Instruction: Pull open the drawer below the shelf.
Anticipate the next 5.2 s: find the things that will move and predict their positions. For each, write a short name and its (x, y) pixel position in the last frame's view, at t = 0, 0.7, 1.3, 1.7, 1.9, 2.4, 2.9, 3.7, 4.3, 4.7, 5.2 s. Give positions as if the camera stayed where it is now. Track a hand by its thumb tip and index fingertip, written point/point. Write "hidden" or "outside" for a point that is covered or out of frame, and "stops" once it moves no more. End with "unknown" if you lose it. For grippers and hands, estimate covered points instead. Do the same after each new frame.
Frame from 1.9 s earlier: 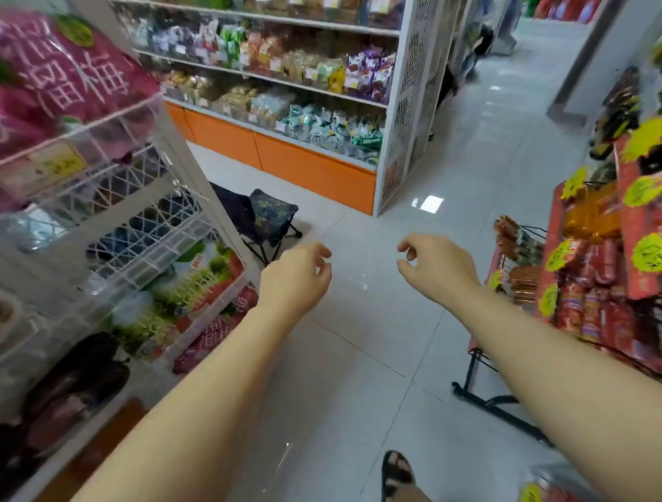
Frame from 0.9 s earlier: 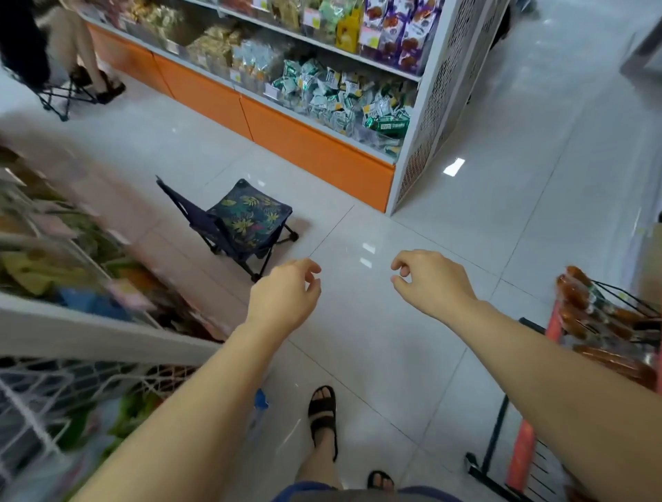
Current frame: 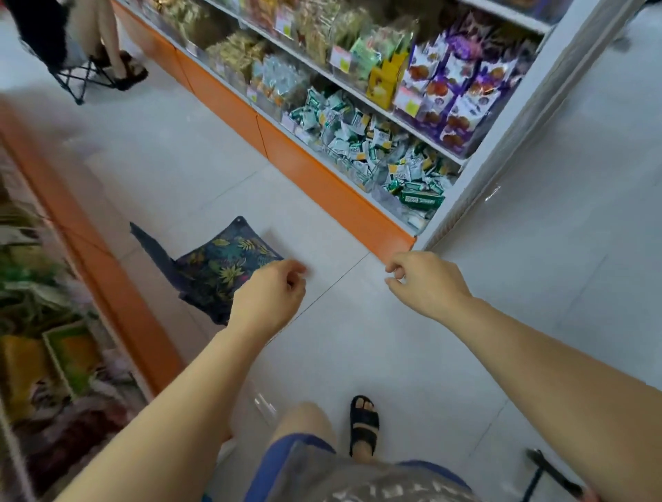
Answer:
left hand: (298, 273)/(304, 266) (281, 150)/(288, 149) (292, 74)/(296, 75) (301, 57)/(306, 59) (304, 51)/(311, 54) (315, 70)/(322, 73) (307, 91)/(314, 94) (317, 147)/(326, 130) (296, 164)/(304, 159) (290, 165)/(297, 161) (296, 166)/(306, 153)
right hand: (389, 272)/(386, 266) (333, 150)/(335, 150) (335, 92)/(334, 96) (329, 83)/(332, 89) (327, 78)/(330, 78) (338, 94)/(340, 99) (332, 115)/(339, 121) (326, 154)/(331, 147) (312, 168)/(320, 157) (319, 185)/(326, 183) (337, 178)/(337, 179)

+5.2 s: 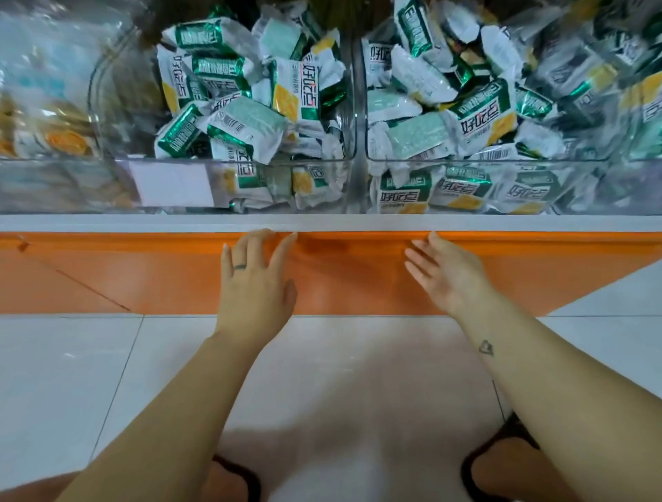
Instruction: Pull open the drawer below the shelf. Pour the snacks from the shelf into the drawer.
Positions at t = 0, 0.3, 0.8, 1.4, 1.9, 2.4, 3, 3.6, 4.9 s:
orange drawer: (341, 274) (353, 284) (350, 287) (334, 304) (334, 304) (334, 304) (320, 303) (369, 343) (369, 343)
bunch of small green-and-white snack packets: (238, 109) (238, 109) (238, 109) (238, 109) (238, 109) (238, 109) (238, 109) (238, 109) (222, 92)
left hand: (280, 287)/(283, 238) (283, 286)/(287, 249) (287, 303)/(292, 281) (260, 311)/(260, 278) (165, 169)/(165, 136) (169, 167)/(171, 128) (232, 345)/(241, 338) (212, 247)/(218, 219) (203, 126)/(190, 55)
right hand: (424, 236)/(420, 238) (427, 267)/(421, 280) (429, 309)/(424, 282) (409, 334)/(409, 313) (243, 134)/(227, 72) (248, 131)/outside (304, 348)/(311, 348) (276, 269)/(266, 255) (231, 130)/(190, 40)

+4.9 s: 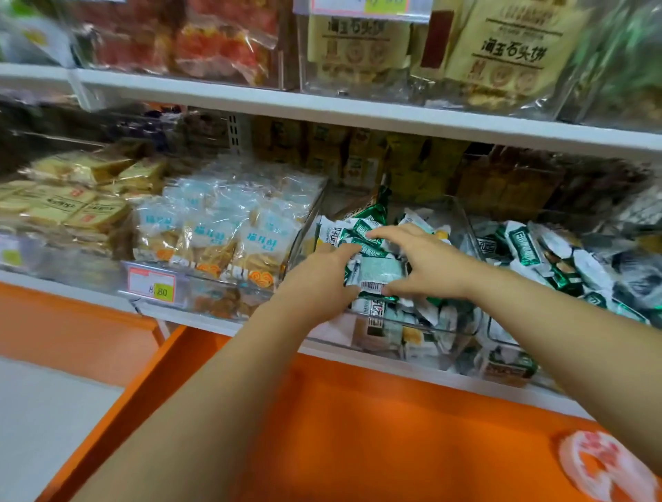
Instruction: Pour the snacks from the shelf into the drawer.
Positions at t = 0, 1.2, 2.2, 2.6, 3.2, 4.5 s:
bunch of small green-and-white snack packets: (372, 259) (399, 235) outside outside outside outside
handful of small green-and-white snack packets: hidden hidden hidden hidden (615, 331) (570, 309)
left hand: (359, 283)/(360, 235) (417, 255)/(403, 192) outside/(546, 489) outside (601, 480)/(598, 445) (550, 318)/(572, 271)
right hand: (376, 288)/(363, 226) (411, 267)/(409, 205) outside/(552, 499) outside outside/(606, 452) (591, 337)/(570, 290)

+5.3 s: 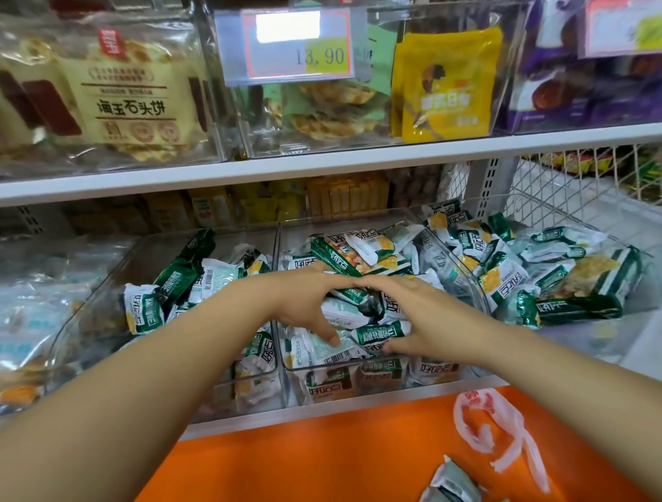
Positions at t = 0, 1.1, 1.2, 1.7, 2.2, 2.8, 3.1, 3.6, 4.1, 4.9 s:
handful of small green-and-white snack packets: (370, 316) (363, 303) (370, 293) (439, 284) (463, 300) (508, 463) (484, 492) (487, 499) (478, 497) (478, 497)
small green-and-white snack packet: (323, 350) (323, 350) (323, 350) (343, 338) (338, 313) outside outside outside outside hidden
left hand: (344, 342)/(369, 274) (339, 306)/(338, 282) (343, 305)/(335, 267) (347, 350)/(347, 307) (337, 323)/(332, 286) outside/(464, 422) outside/(452, 477) outside/(458, 480) (436, 449)/(446, 421) (287, 330)/(293, 310)
right hand: (378, 345)/(348, 275) (370, 324)/(367, 289) (375, 314)/(373, 281) (439, 300)/(449, 261) (471, 327)/(476, 282) outside/(528, 479) outside/(501, 500) outside/(494, 496) (482, 444)/(465, 414) (359, 292)/(350, 245)

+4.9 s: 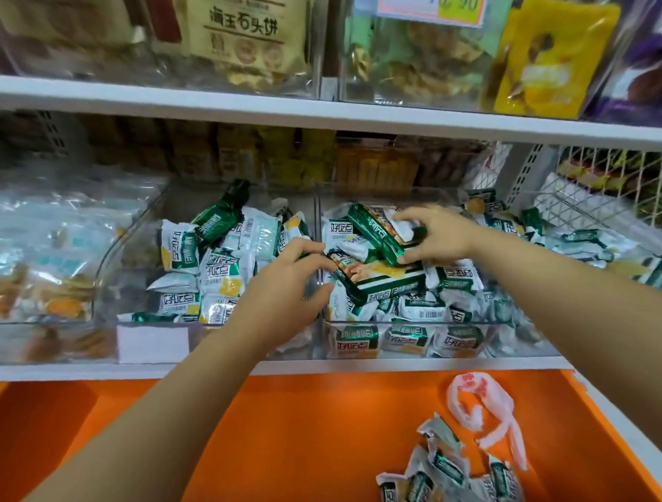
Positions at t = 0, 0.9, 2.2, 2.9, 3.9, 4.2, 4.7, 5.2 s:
handful of small green-and-white snack packets: (455, 279) (440, 264) (547, 404) (488, 487) stops
large green biscuit pack: (385, 230) (389, 229) (389, 229) (389, 229) (389, 232) (372, 240) (315, 223) (315, 228)
large green biscuit pack: (378, 277) (378, 277) (378, 277) (378, 277) (378, 277) (378, 277) (387, 271) (401, 251)
left hand: (332, 284)/(337, 266) (332, 282)/(338, 266) (374, 344)/(383, 322) (371, 347)/(383, 331) (350, 280)/(371, 267) (364, 218)/(351, 213) (311, 219)/(281, 192) (316, 224)/(273, 190)
right hand: (396, 261)/(390, 215) (439, 288)/(425, 253) (513, 428)/(498, 376) (476, 480)/(447, 443) (417, 236)/(422, 245) (429, 250)/(433, 257) (413, 264)/(424, 247) (411, 235)/(425, 223)

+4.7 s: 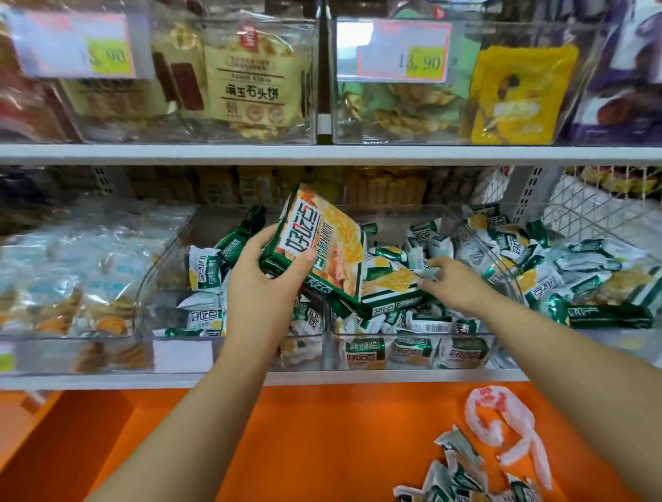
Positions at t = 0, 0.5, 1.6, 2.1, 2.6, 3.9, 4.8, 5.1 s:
large green biscuit pack: (319, 246) (318, 251) (144, 483) (168, 446) (166, 454) stops
large green biscuit pack: (391, 287) (401, 268) (252, 480) outside outside stops
left hand: (312, 244)/(287, 222) (317, 248)/(279, 221) (160, 438)/(163, 416) (144, 433)/(131, 432) (188, 448)/(193, 424) (241, 328)/(254, 276) (246, 323)/(251, 270) (242, 323)/(249, 270)
right hand: (416, 279)/(427, 263) (410, 252)/(424, 241) (272, 448)/(267, 440) outside (214, 468)/(215, 459) (277, 304)/(250, 263) (283, 325)/(241, 273) (279, 309)/(241, 272)

